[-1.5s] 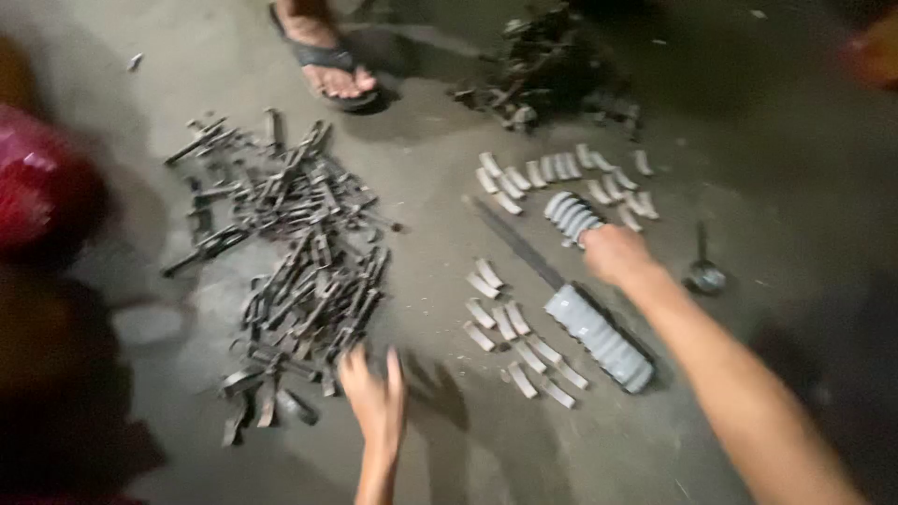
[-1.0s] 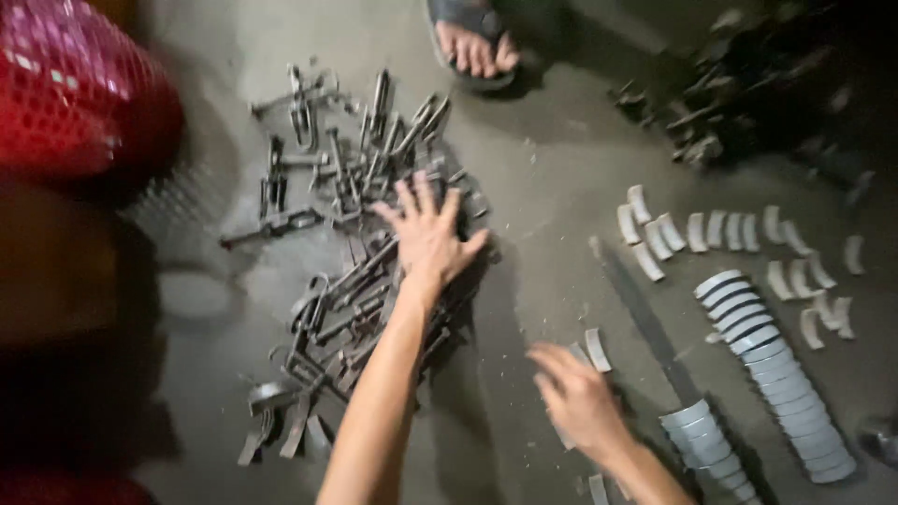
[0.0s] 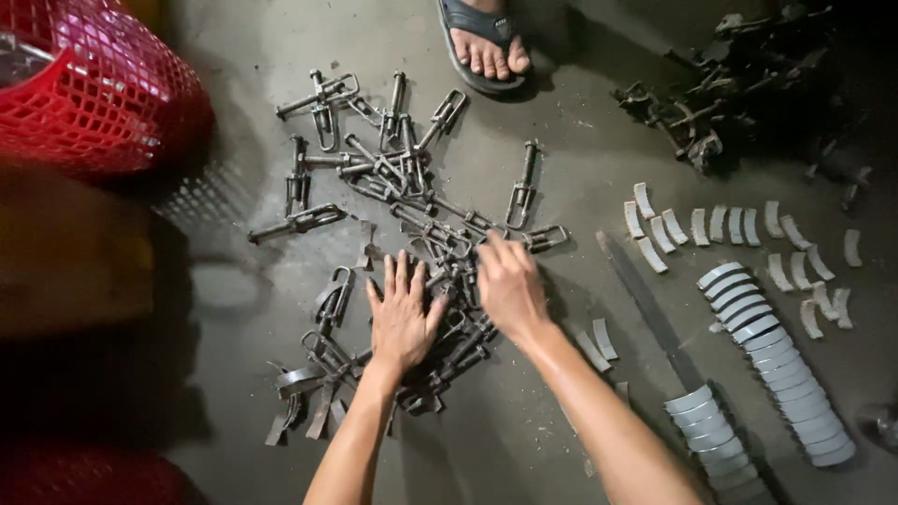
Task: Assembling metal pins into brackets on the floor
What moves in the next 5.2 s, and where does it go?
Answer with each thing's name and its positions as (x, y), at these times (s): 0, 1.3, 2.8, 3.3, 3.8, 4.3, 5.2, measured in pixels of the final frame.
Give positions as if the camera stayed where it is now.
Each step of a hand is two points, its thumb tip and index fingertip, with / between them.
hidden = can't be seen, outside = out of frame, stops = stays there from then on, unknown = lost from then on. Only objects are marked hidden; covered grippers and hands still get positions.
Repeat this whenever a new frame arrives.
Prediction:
pile of metal bolt clamps: (407, 245) (430, 274) stops
bolt clamp with loop bracket: hidden hidden hidden hidden hidden (491, 356) (463, 376)
curved metal brake shoe: hidden hidden (729, 375) (685, 410) (641, 453) (616, 318) (518, 454)
left hand: (447, 297)/(421, 266) (476, 405)/(480, 396) (537, 455)/(530, 439) (541, 244)/(551, 217) (500, 243)/(490, 260) (488, 368)/(487, 375) (481, 462)/(456, 384)
right hand: (480, 261)/(476, 249) outside/(823, 498) (763, 400)/(759, 391) (709, 435)/(712, 423) (664, 477)/(657, 460) (634, 330)/(635, 328) (544, 497)/(536, 484)

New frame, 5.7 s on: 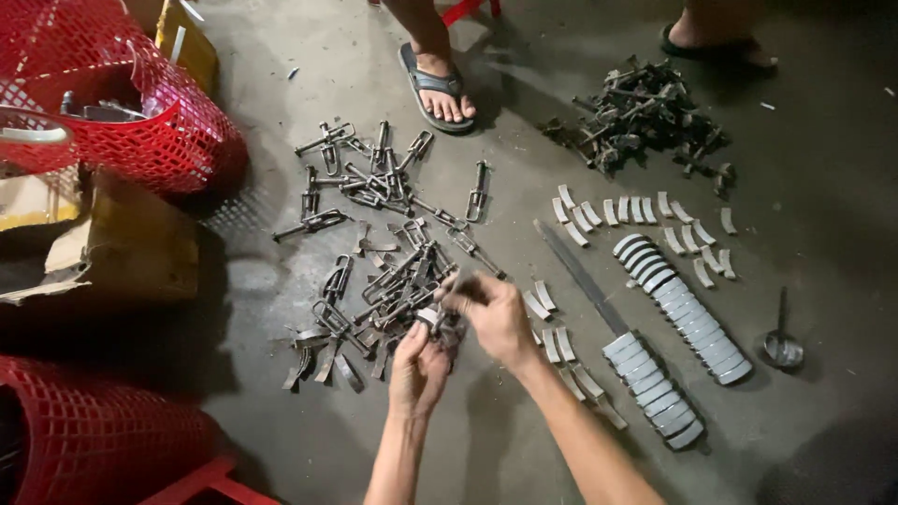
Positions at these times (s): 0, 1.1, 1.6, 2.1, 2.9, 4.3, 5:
bolt clamp with loop bracket: (446, 309) (450, 315) (444, 323) (438, 313) (461, 335) (390, 296) (388, 296)
curved metal brake shoe: (436, 324) (438, 328) (433, 335) (436, 333) (437, 340) (390, 320) (394, 321)
curved lining pad with orange underside: hidden hidden (530, 323) (487, 323) (431, 332) (389, 313) (392, 316)
left hand: (428, 323)/(432, 307) (423, 323)/(434, 315) (416, 331)/(431, 320) (415, 332)/(430, 316) (429, 344)/(438, 319) (369, 314)/(382, 313) (369, 321)/(379, 307)
right hand: (433, 299)/(438, 295) (514, 349)/(519, 334) (523, 344)/(522, 340) (504, 344)/(512, 326) (465, 380)/(469, 343) (419, 351)/(416, 347) (474, 345)/(481, 326)

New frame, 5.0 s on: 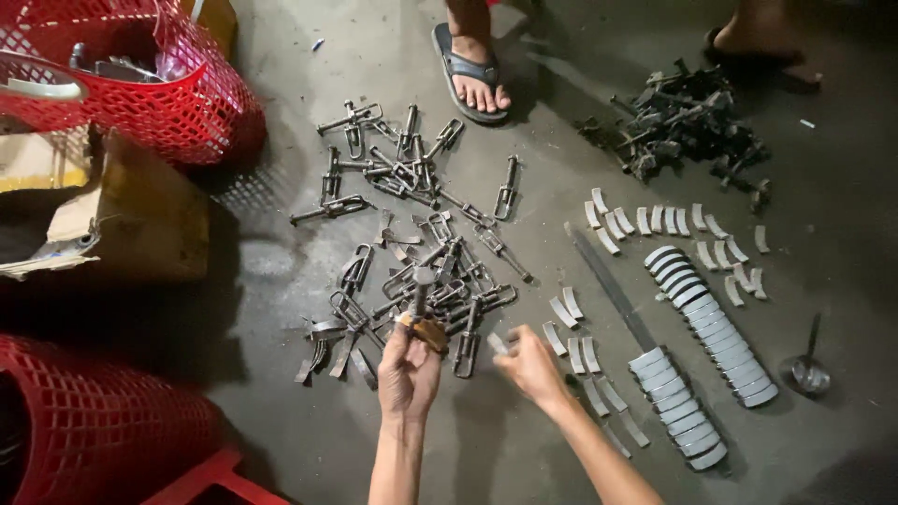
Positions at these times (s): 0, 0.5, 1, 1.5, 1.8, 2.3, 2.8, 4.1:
bolt clamp with loop bracket: (420, 304) (476, 327) (484, 331) (486, 331) (499, 336) (499, 343) (510, 342) (547, 368)
curved metal brake shoe: (424, 331) (473, 348) (484, 358) (482, 359) (483, 356) (484, 360) (484, 354) (510, 351)
curved lining pad with orange underside: (422, 325) (462, 337) (473, 346) hidden hidden hidden hidden (519, 339)
curved metal backing strip: (498, 345) (493, 359) (475, 350) (472, 346) (473, 345) (473, 345) (476, 339) hidden
left hand: (398, 329)/(409, 315) (449, 347)/(454, 341) (461, 351)/(474, 339) (462, 352)/(474, 338) (464, 353)/(478, 343) (459, 347)/(471, 338) (469, 342)/(479, 334) (517, 378)/(514, 316)
right hand: (499, 359)/(505, 339) (492, 378)/(491, 355) (491, 372)/(498, 364) (492, 374)/(493, 362) (489, 373)/(495, 366) (488, 355)/(508, 341) (521, 341)/(530, 336) (568, 396)/(570, 379)

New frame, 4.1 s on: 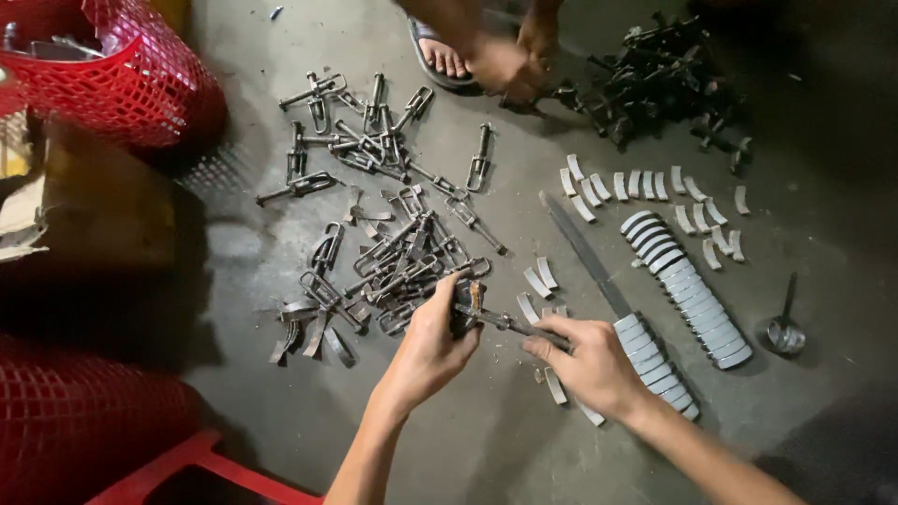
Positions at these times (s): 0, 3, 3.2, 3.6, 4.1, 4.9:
bolt clamp with loop bracket: (505, 323) (418, 356) (405, 356) (384, 352) (370, 394) (413, 435)
curved metal brake shoe: (467, 309) (447, 350) (439, 342) (413, 331) (408, 370) (463, 422)
curved lining pad with orange underside: (476, 296) hidden hidden (410, 325) (401, 366) hidden
bolt clamp with wide loop bracket: hidden hidden (461, 474) (444, 452) (534, 445) (490, 429)
left hand: (476, 334)/(470, 274) (421, 327)/(429, 337) (415, 326)/(421, 332) (385, 314)/(401, 312) (381, 349)/(393, 354) (441, 388)/(450, 390)

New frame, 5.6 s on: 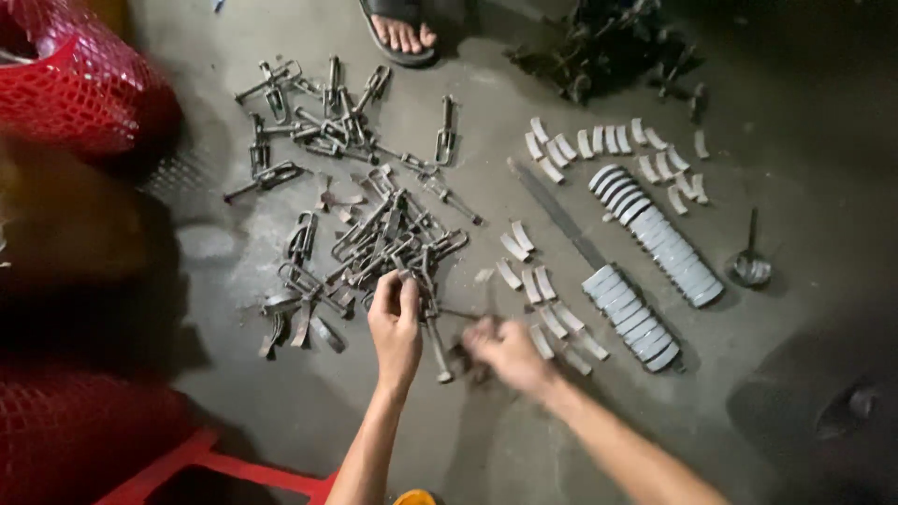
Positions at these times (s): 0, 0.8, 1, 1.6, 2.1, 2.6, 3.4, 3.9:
bolt clamp with loop bracket: (431, 330) (432, 303) (446, 316) (412, 298) (408, 333) (401, 349) (470, 331) (522, 337)
curved metal brake shoe: (408, 289) (448, 296) (450, 311) (417, 295) (410, 325) (401, 344) (455, 316) (520, 325)
curved metal backing strip: hidden hidden (451, 299) (414, 284) (408, 318) (399, 336) (456, 308) (519, 315)
bolt clamp with wide loop bracket: (477, 358) (532, 297) (545, 292) (502, 321) (485, 419) stops
bolt clamp with loop bracket: (456, 313) (479, 316) (442, 311) (415, 299) (471, 320) (452, 308) (525, 301) (563, 373)
left hand: (412, 287)/(412, 275) (460, 315)/(450, 292) (430, 313)/(447, 307) (425, 313)/(428, 301) (425, 339)/(420, 313) (417, 357)/(417, 341) (469, 346)/(468, 316) (517, 354)/(513, 331)
right hand: (464, 319)/(471, 338) (502, 315)/(500, 322) (535, 295)/(538, 290) (501, 343)/(508, 339) (496, 331)/(502, 313) (470, 315)/(473, 302) (524, 323)/(490, 280) (553, 404)/(531, 385)

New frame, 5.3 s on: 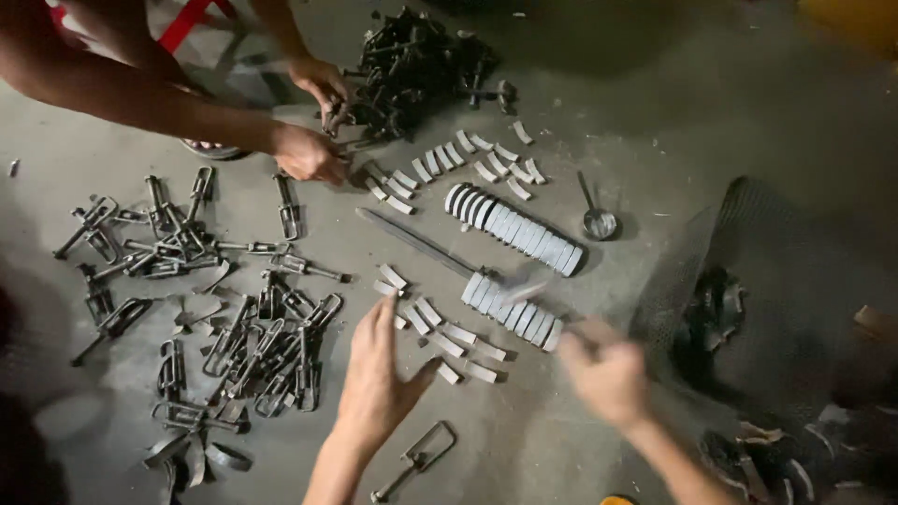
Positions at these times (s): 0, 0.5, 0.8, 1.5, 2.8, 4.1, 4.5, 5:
bolt clamp with loop bracket: hidden hidden hidden (282, 343) (332, 363) (219, 350) (221, 346) (278, 338)
curved metal brake shoe: hidden hidden hidden hidden hidden (366, 339) (297, 394) (329, 374)
left hand: (431, 364)/(390, 295) (362, 412)/(355, 393) (254, 400)/(240, 429) (286, 365)/(274, 355) (328, 403)/(339, 403) (233, 381)/(234, 357) (242, 397)/(261, 370) (286, 394)/(274, 350)
right hand: (567, 344)/(571, 346) (733, 304)/(747, 327) (618, 404)/(624, 396) (378, 366)/(371, 353) (359, 321)/(348, 294) (388, 350)/(367, 344) (332, 405)/(311, 410) (356, 366)/(338, 373)

